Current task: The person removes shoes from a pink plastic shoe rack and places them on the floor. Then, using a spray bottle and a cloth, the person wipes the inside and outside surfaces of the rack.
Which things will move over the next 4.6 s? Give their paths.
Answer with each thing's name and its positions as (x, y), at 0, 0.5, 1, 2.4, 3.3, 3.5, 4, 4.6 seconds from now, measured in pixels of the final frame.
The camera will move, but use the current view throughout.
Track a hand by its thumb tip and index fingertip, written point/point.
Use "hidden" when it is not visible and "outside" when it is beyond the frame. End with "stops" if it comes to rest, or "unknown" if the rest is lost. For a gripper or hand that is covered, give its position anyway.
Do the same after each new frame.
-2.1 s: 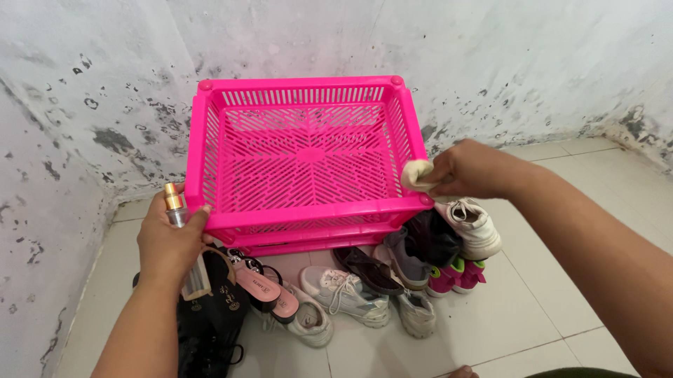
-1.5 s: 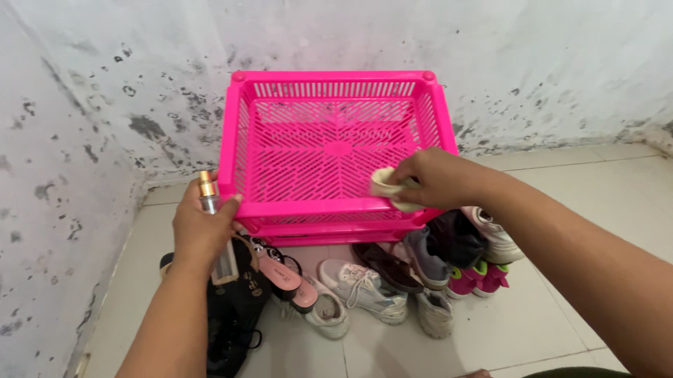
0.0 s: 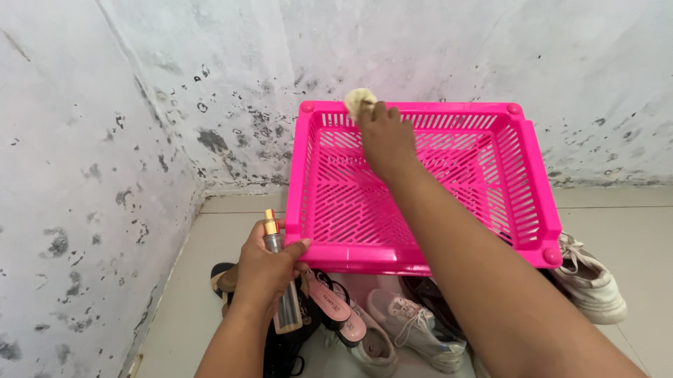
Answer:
pink plastic shoe rack: (419, 184) (407, 192) (407, 193) (418, 189) (412, 195) stops
pale yellow cloth: (359, 102) (497, 107) (464, 142) (358, 135) (322, 226) (354, 227) (479, 234) (467, 169)
right hand: (371, 129)/(369, 105) (493, 140)/(502, 120) (461, 167)/(461, 160) (352, 148)/(353, 146) (346, 239)/(336, 243) (378, 237)/(368, 239) (515, 241)/(507, 240) (485, 182)/(485, 174)

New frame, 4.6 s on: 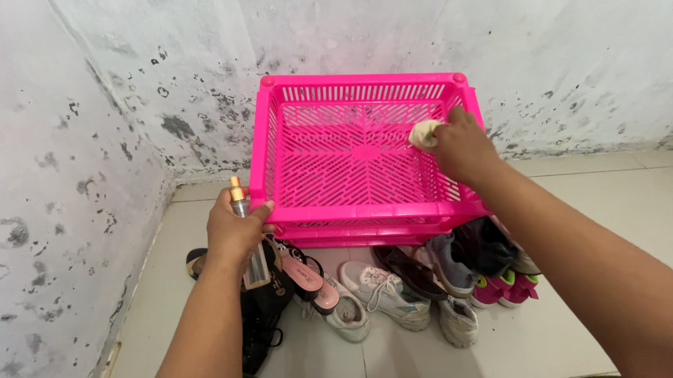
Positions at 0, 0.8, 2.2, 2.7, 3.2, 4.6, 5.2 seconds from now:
clear spray bottle with gold nozzle: (247, 233) (247, 236) (246, 237) (246, 236) (247, 235) (277, 226) (328, 211)
pale yellow cloth: (424, 133) (347, 185) (401, 104) (368, 106) (289, 198) (415, 134) (364, 183)
left hand: (271, 204)/(255, 193) (272, 208)/(256, 199) (275, 211)/(257, 203) (274, 206)/(258, 198) (273, 206)/(258, 195) (290, 189)/(270, 177) (337, 201)/(337, 169)
right hand: (440, 143)/(440, 137) (365, 189)/(359, 180) (409, 117)/(409, 109) (368, 125)/(367, 115) (306, 211)/(292, 205) (423, 158)/(420, 132) (374, 177)/(360, 178)

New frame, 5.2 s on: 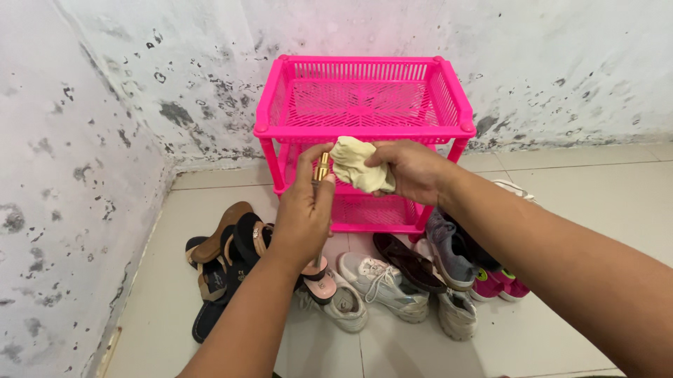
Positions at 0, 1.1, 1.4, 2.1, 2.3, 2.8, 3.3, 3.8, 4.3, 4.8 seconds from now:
clear spray bottle with gold nozzle: (320, 189) (355, 186) (348, 180) (285, 136) (278, 148) (272, 149) (272, 155) stops
pale yellow cloth: (359, 164) (376, 164) (371, 162) (385, 186) (408, 177) (410, 183) (324, 183) (313, 185) (397, 182) (388, 182)
left hand: (329, 178)/(330, 146) (365, 179)/(359, 147) (357, 175)/(353, 148) (294, 138)/(278, 103) (284, 154)/(274, 119) (282, 157)/(271, 117) stops
right hand: (368, 157)/(355, 159) (380, 164)/(364, 158) (377, 162)/(360, 155) (392, 199)/(390, 190) (419, 197)/(415, 185) (421, 205)/(416, 193) (342, 208)/(337, 192) (333, 207)/(328, 192) (416, 194)/(410, 183) (400, 200)/(395, 182)

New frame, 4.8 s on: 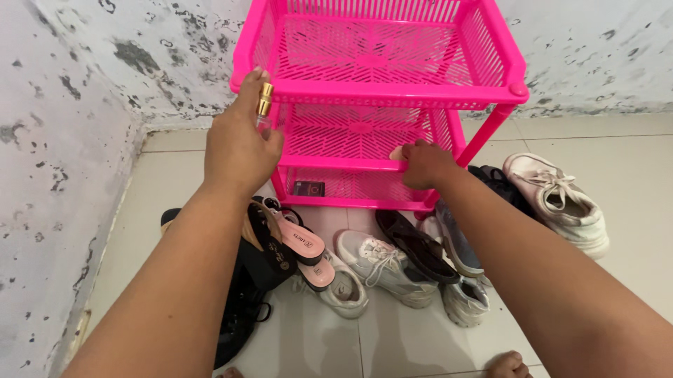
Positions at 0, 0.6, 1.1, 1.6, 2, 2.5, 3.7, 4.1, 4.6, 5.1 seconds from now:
pale yellow cloth: (399, 153) (300, 148) (373, 149) (380, 154) (397, 162) (416, 153) (352, 152) (440, 154) (406, 151) (371, 151)
right hand: (411, 176)/(406, 153) (323, 190)/(309, 151) (383, 179)/(385, 162) (390, 172)/(394, 156) (409, 160)/(409, 147) (420, 153)/(424, 145) (377, 182)/(374, 162) (457, 185)/(458, 169) (404, 176)/(406, 174) (391, 177)/(387, 162)

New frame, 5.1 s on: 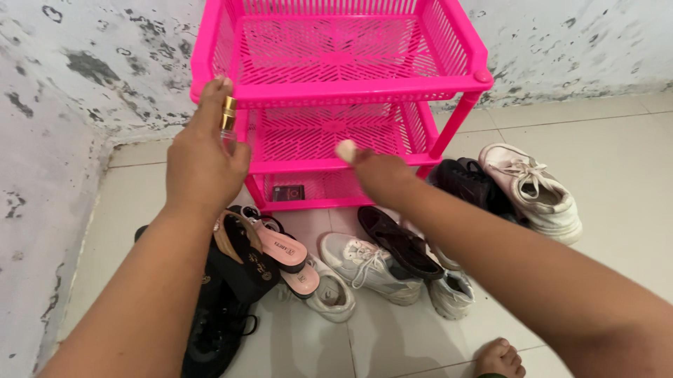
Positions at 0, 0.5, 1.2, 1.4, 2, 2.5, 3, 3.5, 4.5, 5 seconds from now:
pale yellow cloth: (347, 150) (391, 147) (273, 157) (323, 153) (310, 71) (242, 81) (301, 77) (429, 72) (289, 77) (446, 74)
right hand: (369, 175)/(364, 160) (389, 172)/(391, 170) (298, 179)/(292, 158) (349, 173)/(345, 160) (350, 68)/(339, 56) (278, 113)/(253, 73) (336, 112)/(320, 70) (448, 101)/(444, 74) (322, 108)/(277, 70) (455, 99)/(437, 74)

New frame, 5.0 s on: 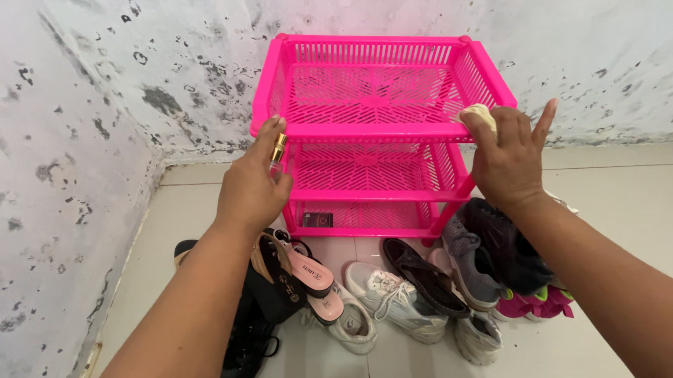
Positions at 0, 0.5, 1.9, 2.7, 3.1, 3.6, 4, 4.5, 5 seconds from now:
pale yellow cloth: (477, 117) (337, 115) (399, 111) (339, 113) (457, 112) (417, 167) (363, 183) (309, 179) (417, 179)
left hand: (288, 173)/(280, 116) (281, 154)/(263, 110) (275, 169)/(263, 114) (276, 172)/(269, 122) (279, 171)/(266, 115) (275, 174)/(263, 116) (275, 169)/(260, 113) (275, 170)/(271, 120) (275, 174)/(268, 118)
right hand: (486, 140)/(469, 117) (353, 154)/(335, 114) (393, 147)/(397, 112) (381, 149)/(342, 117) (472, 138)/(460, 113) (458, 189)/(423, 169) (395, 216)/(361, 186) (333, 210)/(307, 180) (435, 212)/(413, 178)

